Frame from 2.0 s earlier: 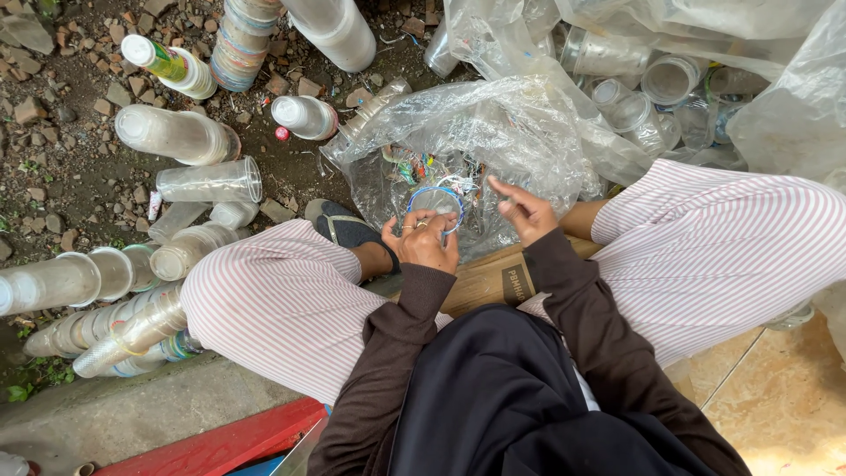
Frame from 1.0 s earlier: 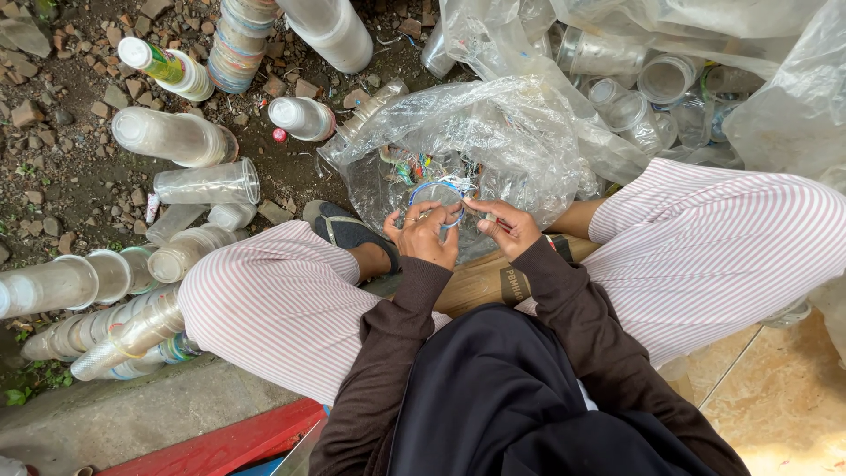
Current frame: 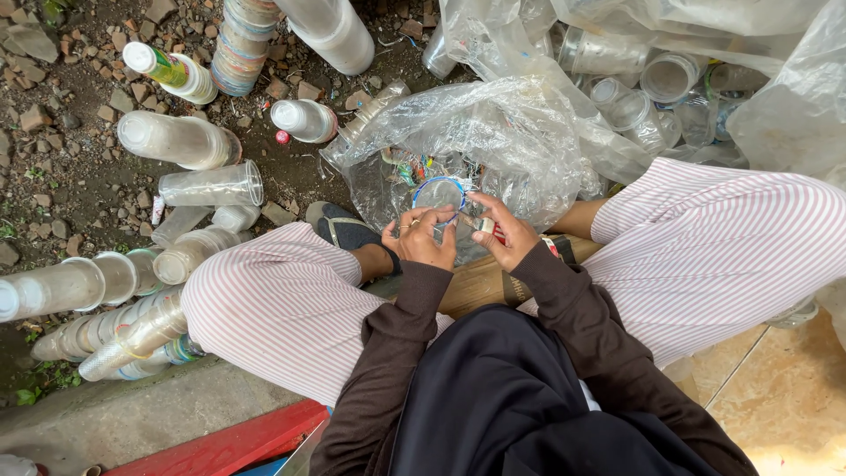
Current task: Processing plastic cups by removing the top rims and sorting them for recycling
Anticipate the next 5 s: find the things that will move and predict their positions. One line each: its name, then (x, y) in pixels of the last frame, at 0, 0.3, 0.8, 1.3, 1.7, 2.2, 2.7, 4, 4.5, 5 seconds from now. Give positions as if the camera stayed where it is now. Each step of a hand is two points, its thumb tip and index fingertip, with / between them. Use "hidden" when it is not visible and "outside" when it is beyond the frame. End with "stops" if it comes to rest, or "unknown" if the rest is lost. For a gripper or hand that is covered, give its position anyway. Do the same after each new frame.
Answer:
clear plastic cup with blue rim: (439, 201) (449, 228) (442, 203) (438, 210) (444, 213) (437, 200) (439, 196) (454, 189) (465, 222) (462, 240)
utility knife with red and black handle: (497, 231) (494, 235) (500, 226) (494, 235) (495, 223) (499, 233) (506, 231) (523, 210) (510, 229) (514, 230)
right hand: (470, 236)/(469, 196) (469, 237)/(460, 208) (481, 229)/(476, 194) (468, 236)/(468, 201) (472, 225)/(470, 203) (476, 238)/(469, 203) (486, 234)/(479, 202) (508, 205)/(499, 182) (484, 230)/(477, 188) (489, 229)/(475, 206)

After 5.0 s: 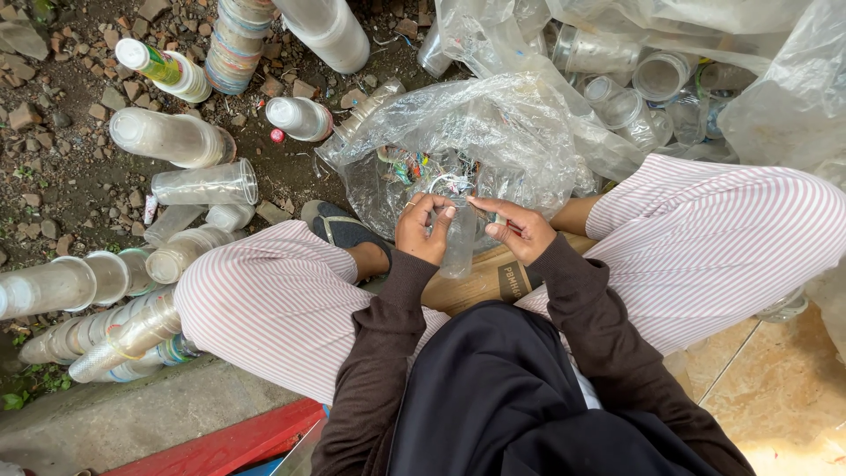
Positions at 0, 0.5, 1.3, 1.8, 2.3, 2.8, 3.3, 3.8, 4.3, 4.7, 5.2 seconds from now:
clear plastic cup with blue rim: (459, 237) (454, 239) (439, 189) (440, 192) (449, 202) (439, 201) (437, 205) (442, 204) (433, 198) (431, 204) (438, 205)
utility knife with red and black handle: (510, 226) (508, 227) (502, 230) (505, 218) (526, 203) (489, 229) (499, 213) (495, 217) (488, 226) (514, 201) (487, 229)
left hand: (451, 209)/(453, 210) (462, 213)/(455, 210) (459, 212)/(448, 226) (461, 215)/(456, 213) (458, 221)/(456, 225) (451, 218)/(453, 219) (454, 218)/(453, 212) (452, 220)/(455, 228) (447, 221)/(448, 224) (444, 227)/(444, 230) (448, 226)/(447, 231)
right hand: (485, 225)/(471, 202) (482, 229)/(470, 207) (477, 235)/(483, 207) (489, 213)/(488, 206) (502, 199)/(508, 187) (465, 232)/(472, 213) (484, 208)/(486, 191) (478, 214)/(489, 197) (464, 230)/(476, 210) (490, 201)/(502, 187) (461, 235)/(466, 204)

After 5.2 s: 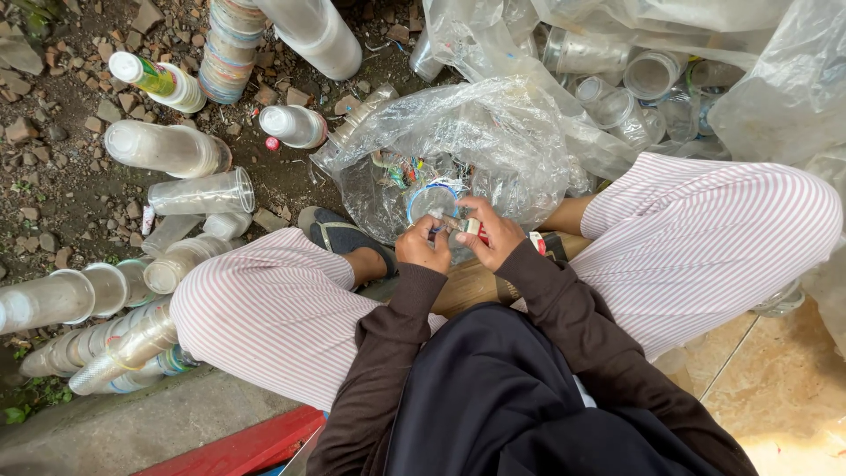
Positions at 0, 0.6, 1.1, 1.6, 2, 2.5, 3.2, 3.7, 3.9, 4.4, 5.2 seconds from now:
clear plastic cup with blue rim: (435, 208) (436, 208) (437, 209) (426, 201) (432, 205) (444, 212) (439, 198) (439, 212) (441, 216) (452, 206) (455, 200)
utility knife with red and black handle: (484, 231) (487, 229) (488, 231) (481, 235) (530, 247) (489, 218) (495, 244) (480, 232) (479, 230) (503, 232) (503, 234)
left hand: (445, 229)/(444, 234) (448, 227)/(444, 232) (447, 224)/(445, 229) (447, 219)/(443, 226) (446, 229)/(444, 234) (440, 233)/(445, 235) (436, 228)/(452, 216) (446, 224)/(445, 223) (444, 224)/(443, 224) (458, 230)/(469, 226) (418, 210)/(422, 199)
right hand: (459, 237)/(463, 207) (465, 232)/(466, 200) (464, 237)/(463, 200) (457, 229)/(447, 206) (479, 209)/(468, 185) (476, 213)/(468, 195) (479, 206)/(471, 204) (459, 231)/(463, 202) (456, 230)/(464, 205) (477, 204)/(485, 207) (479, 208)/(483, 213)

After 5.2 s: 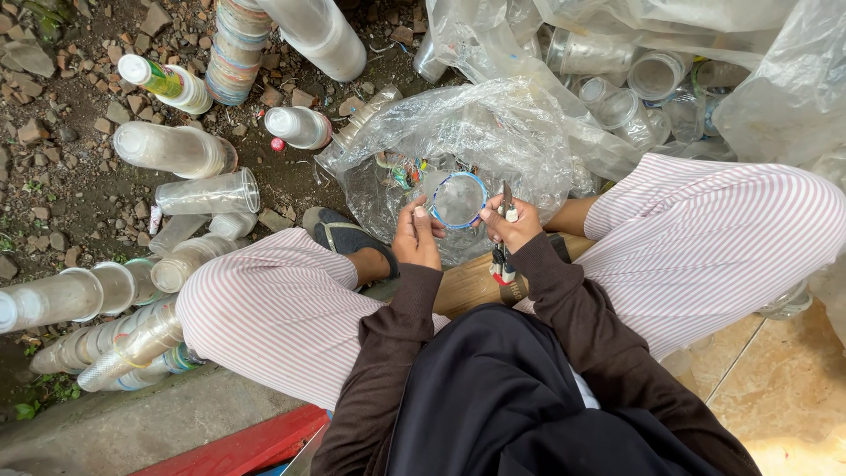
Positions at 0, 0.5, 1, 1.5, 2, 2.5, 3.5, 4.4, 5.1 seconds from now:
clear plastic cup with blue rim: (459, 201) (458, 220) (458, 233) (454, 235) (457, 231) (454, 231) (475, 205) (469, 203) (438, 204)
utility knife with red and black handle: (506, 235) (511, 216) (492, 227) (491, 226) (492, 225) (493, 225) (518, 211) (520, 225) (485, 230)
left hand: (421, 211)/(426, 200) (434, 220)/(434, 195) (449, 211)/(449, 207) (448, 210)/(452, 207) (447, 207)/(448, 204) (444, 205)/(446, 203) (425, 207)/(434, 197) (448, 216)/(436, 203) (455, 221)/(450, 228)
right hand: (482, 209)/(486, 214) (479, 209)/(484, 204) (475, 224)/(472, 201) (474, 228)/(464, 207) (476, 205)/(466, 187) (472, 221)/(461, 196) (494, 205)/(501, 191) (496, 199)/(498, 192) (469, 228)/(475, 212)

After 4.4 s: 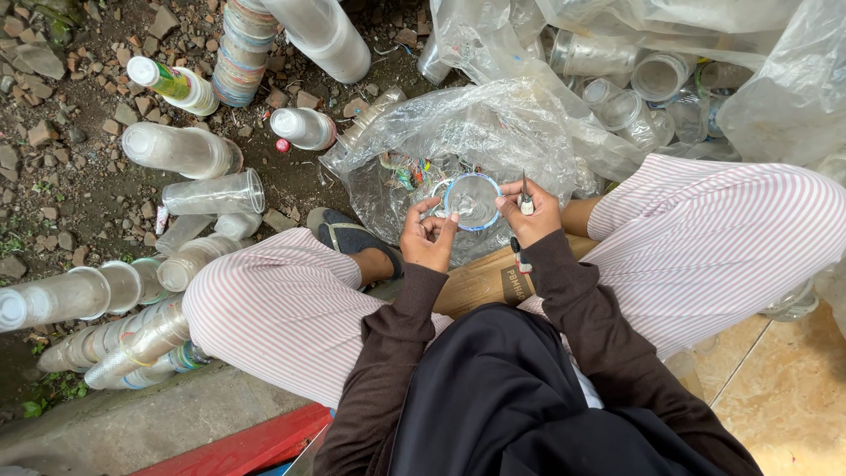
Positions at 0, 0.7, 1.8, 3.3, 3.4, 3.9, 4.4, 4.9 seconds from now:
clear plastic cup with blue rim: (472, 202) (441, 204) (432, 208) (436, 204) (435, 204) (434, 205) (433, 212) (441, 212)
utility knife with red and black handle: (524, 225) (488, 230) (495, 236) (490, 232) (490, 231) (491, 233) (502, 215) (492, 230)
left hand: (452, 216)/(439, 203) (459, 221)/(454, 228) (448, 227)/(452, 223) (458, 223)/(454, 225) (454, 224)/(452, 230) (453, 223)/(449, 228) (456, 229)/(449, 233) (459, 229)/(452, 236)
right hand: (499, 199)/(501, 192) (473, 227)/(479, 211) (464, 238)/(470, 223) (472, 230)/(466, 196) (468, 233)/(463, 204) (472, 230)/(465, 199) (488, 214)/(488, 185) (473, 230)/(472, 202)

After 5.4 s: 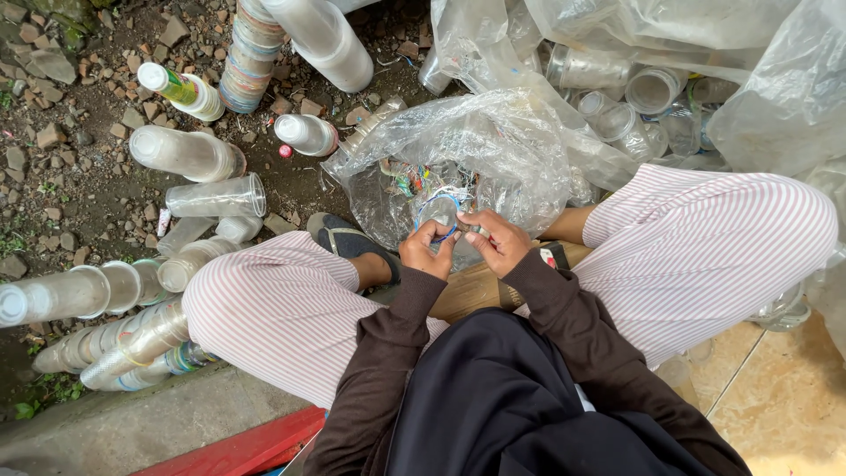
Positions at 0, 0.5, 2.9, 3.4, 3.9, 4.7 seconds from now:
clear plastic cup with blue rim: (440, 218) (469, 227) hidden hidden hidden hidden
utility knife with red and black handle: (494, 238) (520, 245) hidden (724, 30) outside (547, 237)
clear plastic cup with white rim: hidden hidden hidden hidden (677, 10) (454, 188)
left hand: (459, 232)/(451, 239) (442, 224)/(451, 226) unknown
right hand: (468, 235)/(462, 220) (489, 244)/(494, 209) (702, 58)/(717, 40) (723, 34)/(720, 26) outside (528, 221)/(528, 222)

